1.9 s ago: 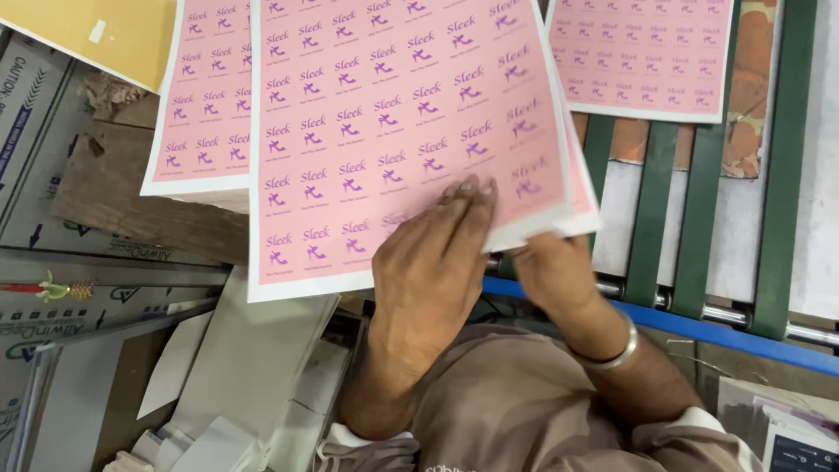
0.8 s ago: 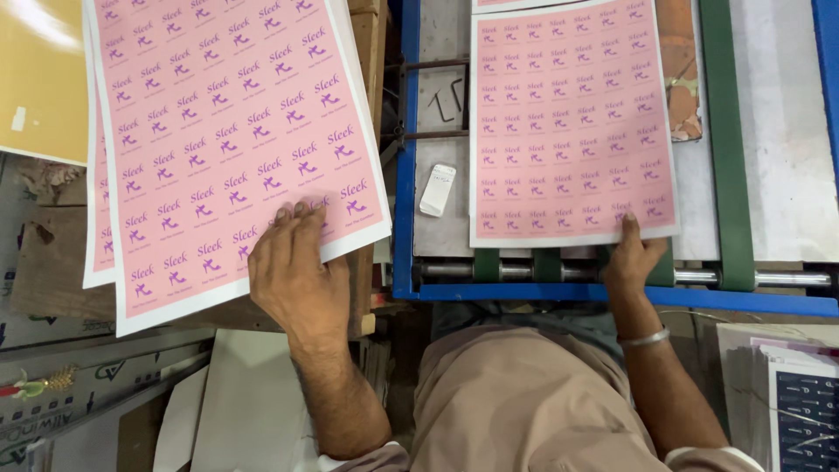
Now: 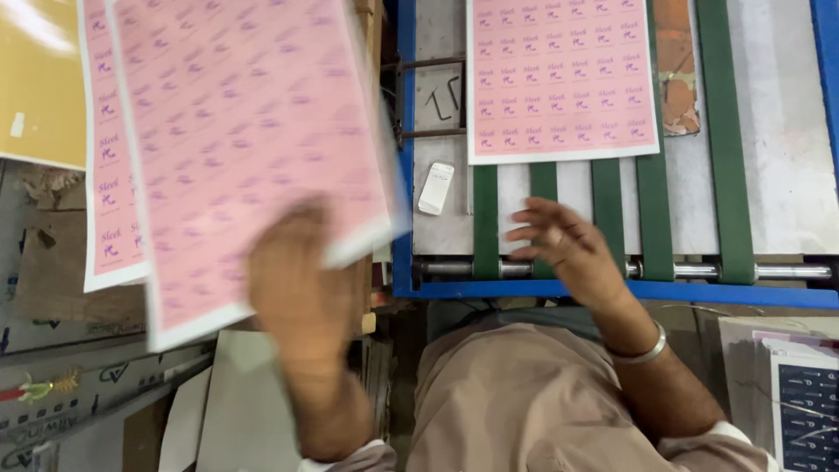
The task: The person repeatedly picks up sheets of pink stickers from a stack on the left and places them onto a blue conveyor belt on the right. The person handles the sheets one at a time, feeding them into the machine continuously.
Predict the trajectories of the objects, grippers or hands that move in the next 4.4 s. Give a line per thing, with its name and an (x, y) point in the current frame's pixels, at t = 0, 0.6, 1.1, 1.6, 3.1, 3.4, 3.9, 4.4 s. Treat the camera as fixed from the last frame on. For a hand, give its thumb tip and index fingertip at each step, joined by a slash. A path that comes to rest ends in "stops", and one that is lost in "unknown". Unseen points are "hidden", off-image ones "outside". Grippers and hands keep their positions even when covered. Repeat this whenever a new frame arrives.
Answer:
pink sticker sheet: (252, 138) (557, 104) (577, 165) (569, 139) (510, 87) (510, 87) (510, 87) hidden
pink sticker sheet: (109, 164) (209, 130) (213, 142) (215, 146) (354, 161) (535, 100) (576, 158) (575, 118)
pink sticker sheet: hidden hidden hidden hidden (131, 202) (199, 170) (217, 153) (223, 149)
left hand: (346, 249)/(332, 206) (375, 234)/(338, 188) (323, 229)/(307, 195) (307, 229)/(308, 205) (487, 288)/(457, 230) (336, 237)/(323, 206) (315, 230)/(313, 208) (312, 235)/(308, 207)
right hand: (555, 234)/(535, 207) (643, 187)/(658, 174) (646, 276)/(651, 267) (633, 234)/(643, 227) (523, 190)/(509, 160) (642, 165)/(653, 137) (664, 262)/(671, 247) (651, 208)/(667, 203)

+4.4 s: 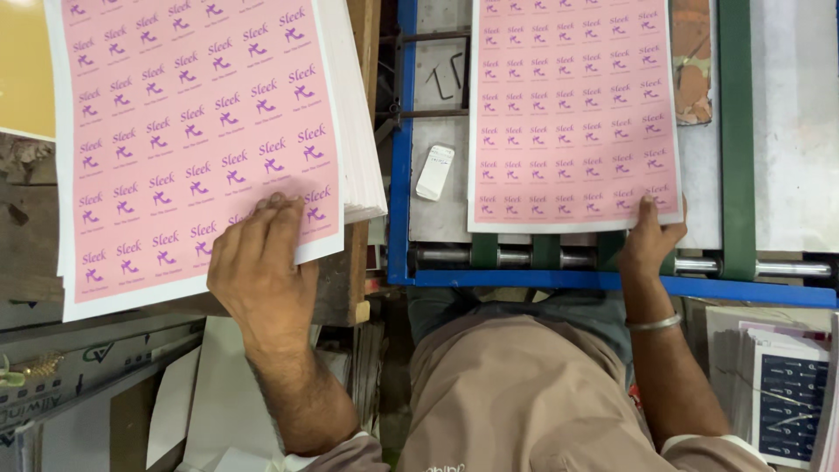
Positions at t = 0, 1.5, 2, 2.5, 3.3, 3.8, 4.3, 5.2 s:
pink sticker sheet: (574, 102) (633, 36) (633, 36) hidden hidden hidden hidden hidden
pink sticker sheet: (197, 138) (517, 116) (575, 160) (576, 116) (554, 84) (554, 84) (554, 84) hidden
pink sticker sheet: hidden (182, 142) (199, 145) (200, 145) (157, 159) (364, 175) (562, 142) (573, 109)
pink sticker sheet: hidden hidden hidden hidden (286, 150) (286, 150) (173, 143) (189, 125)
left hand: (298, 229)/(293, 199) (341, 239)/(300, 195) (301, 228)/(285, 193) (302, 235)/(290, 201) (245, 249)/(234, 206) (468, 296)/(436, 231) (303, 205)/(283, 175) (301, 225)/(290, 200)
right hand: (648, 197)/(665, 191) (630, 178)/(642, 155) (660, 270)/(676, 248) (648, 211)/(670, 196) (576, 226)/(569, 210) (577, 192)/(577, 159) (670, 227)/(688, 210) (640, 199)/(647, 195)

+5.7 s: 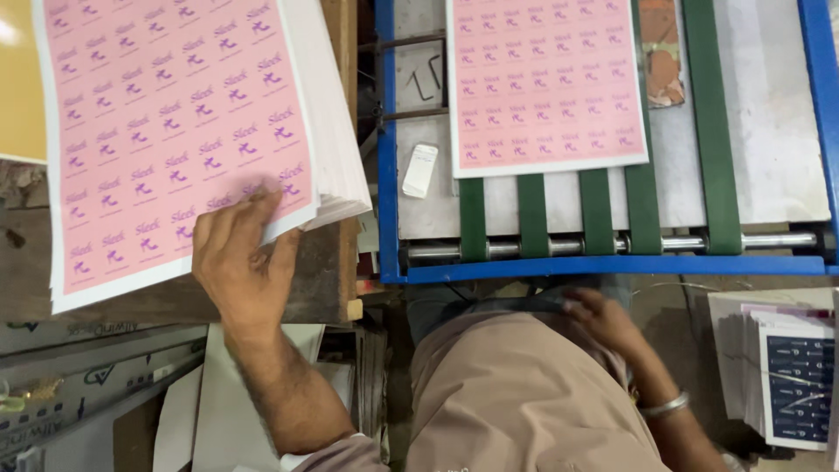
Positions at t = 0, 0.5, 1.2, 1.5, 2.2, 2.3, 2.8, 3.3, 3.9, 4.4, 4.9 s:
pink sticker sheet: (173, 131) (145, 135) (327, 214) (531, 127) (558, 95) (562, 88) (554, 59) (554, 59) (554, 59) hidden hidden
pink sticker sheet: hidden hidden (170, 132) (170, 132) (170, 132) (170, 132) (160, 139) (174, 142) (338, 151) (580, 88) (559, 85)
pink sticker sheet: hidden hidden hidden hidden hidden hidden hidden hidden (97, 161) (168, 125) (170, 107)
left hand: (296, 222)/(272, 193) (271, 226)/(243, 204) (502, 298)/(496, 272) (483, 330)/(469, 322) (469, 337)/(461, 325) (426, 304)/(408, 284) (273, 220)/(270, 191) (291, 220)/(280, 194) (465, 263)/(456, 216) (306, 221)/(265, 180) (281, 226)/(272, 209)
right hand: (572, 303)/(570, 292) (587, 342)/(593, 347) (519, 208)/(501, 187) (636, 176)/(651, 163) (638, 165)/(654, 150) (640, 151)/(655, 143) (629, 174)/(624, 169) (562, 218)/(555, 216) (492, 235)/(477, 196) (650, 168)/(668, 159) (636, 159)/(657, 164)

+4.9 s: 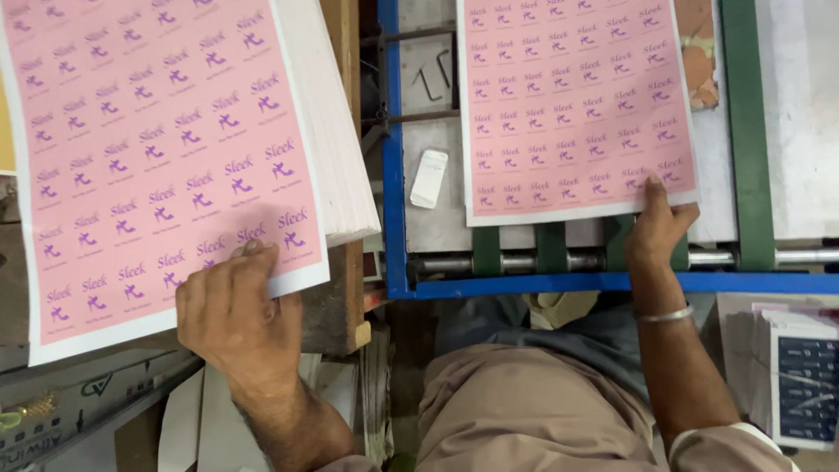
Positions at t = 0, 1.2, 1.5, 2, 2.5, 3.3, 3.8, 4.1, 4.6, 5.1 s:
pink sticker sheet: (574, 100) (562, 36) hidden hidden hidden hidden hidden hidden hidden hidden
pink sticker sheet: (160, 157) (196, 258) (497, 102) (564, 137) (559, 106) (551, 53) (551, 53) (551, 53) hidden hidden
pink sticker sheet: hidden (45, 231) (125, 201) (157, 181) (156, 178) (159, 174) (300, 188) (417, 151) (588, 128) (573, 102)
pink sticker sheet: hidden hidden hidden hidden hidden hidden (65, 205) (65, 205) (156, 179) (163, 182)
left hand: (280, 267)/(270, 252) (485, 324)/(460, 270) (308, 270)/(269, 234) (287, 267)/(279, 252) (281, 277)/(275, 259) (274, 305)/(262, 260) (471, 303)/(442, 245) (401, 336)/(356, 288) (272, 270)/(266, 243) (288, 264)/(266, 244)
right hand: (654, 181)/(675, 185) (523, 201)/(511, 164) (636, 151)/(650, 126) (668, 242)/(684, 233) (648, 193)/(658, 192) (611, 209)/(602, 199) (494, 258)/(464, 229) (597, 176)/(594, 155) (690, 237)/(702, 216) (666, 190)/(686, 171)

